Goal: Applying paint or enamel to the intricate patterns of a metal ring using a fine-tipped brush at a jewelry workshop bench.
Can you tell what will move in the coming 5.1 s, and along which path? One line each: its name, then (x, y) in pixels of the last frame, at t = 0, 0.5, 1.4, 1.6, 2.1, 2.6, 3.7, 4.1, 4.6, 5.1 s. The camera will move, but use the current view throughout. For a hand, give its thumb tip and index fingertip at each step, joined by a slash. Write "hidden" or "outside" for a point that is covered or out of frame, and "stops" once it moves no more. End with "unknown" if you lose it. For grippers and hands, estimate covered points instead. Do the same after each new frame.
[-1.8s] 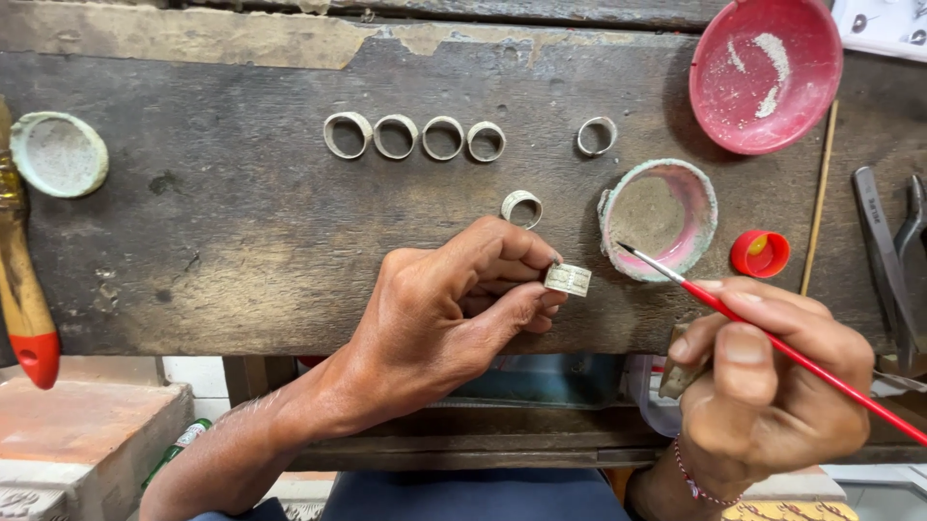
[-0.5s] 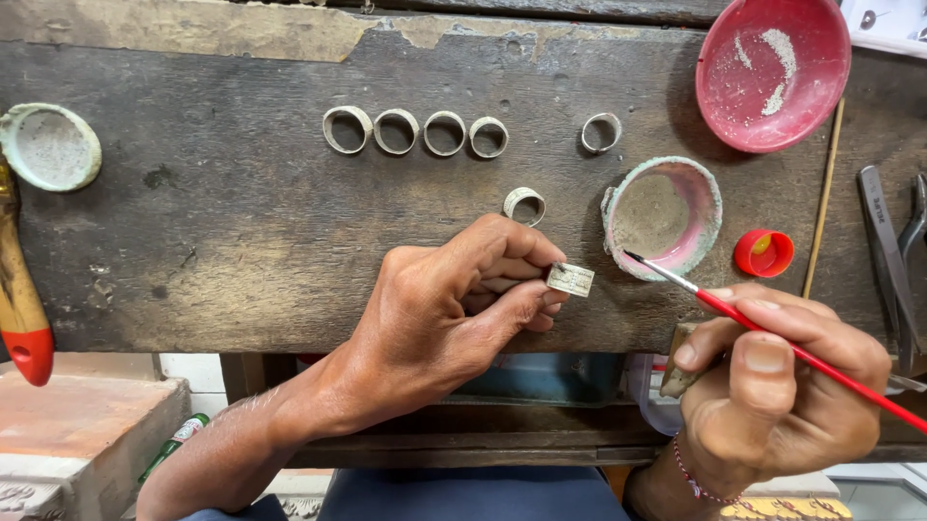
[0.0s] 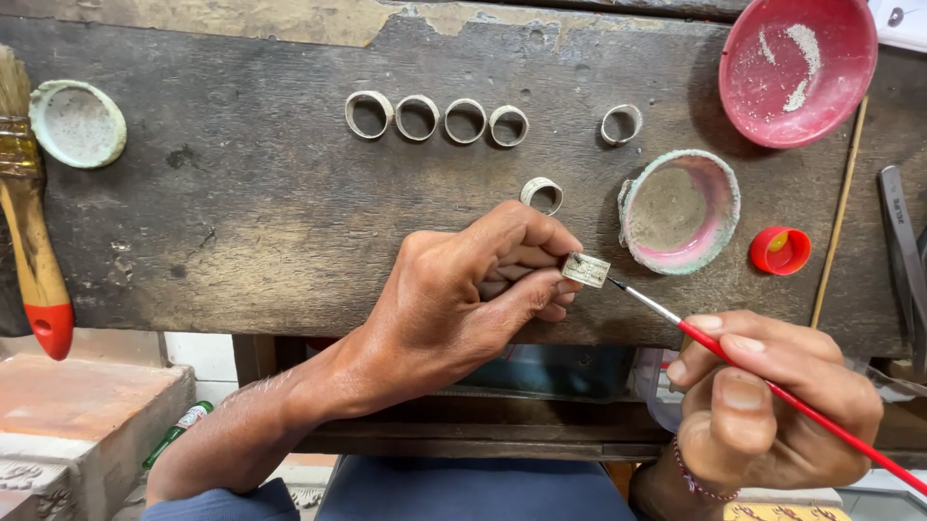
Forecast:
thin red fine-tipped brush: (768, 385) (760, 382) (790, 382) (803, 397) (799, 392) (800, 374) (826, 335) (825, 333) (828, 303) (806, 293)
left hand: (566, 281)/(568, 261) (566, 280)/(569, 263) (564, 276)/(568, 255) (572, 279)/(574, 263) (575, 279)/(583, 263) (565, 277)/(571, 258) (577, 286)/(577, 260) (571, 278)/(579, 254) (558, 267)/(578, 250) (577, 280)/(591, 256)
right hand: (742, 363)/(745, 347) (734, 359)/(743, 345) (762, 369)/(765, 348) (750, 359)/(762, 343) (761, 362)/(775, 353) (765, 355)/(779, 344) (797, 319)/(797, 297) (797, 315)/(799, 308) (789, 280)/(783, 274) (767, 267)/(768, 265)

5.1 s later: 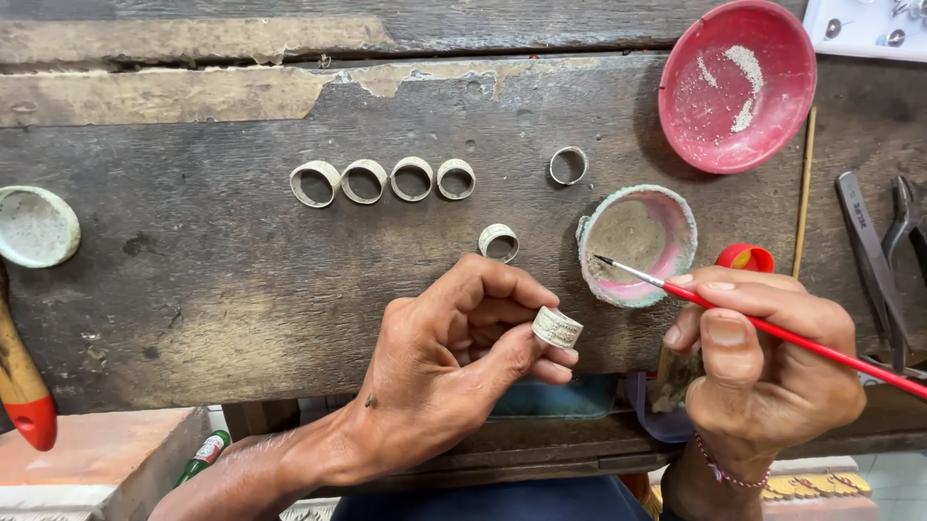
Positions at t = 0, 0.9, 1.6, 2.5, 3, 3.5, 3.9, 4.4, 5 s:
thin red fine-tipped brush: (762, 326) (784, 408) (747, 435) (743, 433) (739, 430) (750, 426) (752, 424) (748, 428) (749, 421)
right hand: (722, 302)/(725, 297) (760, 397)/(757, 373) (709, 411)/(706, 391) (710, 410)/(712, 394) (713, 413)/(710, 393) (721, 407)/(723, 389) (722, 409)/(719, 386) (718, 408)/(714, 387) (718, 401)/(728, 383)

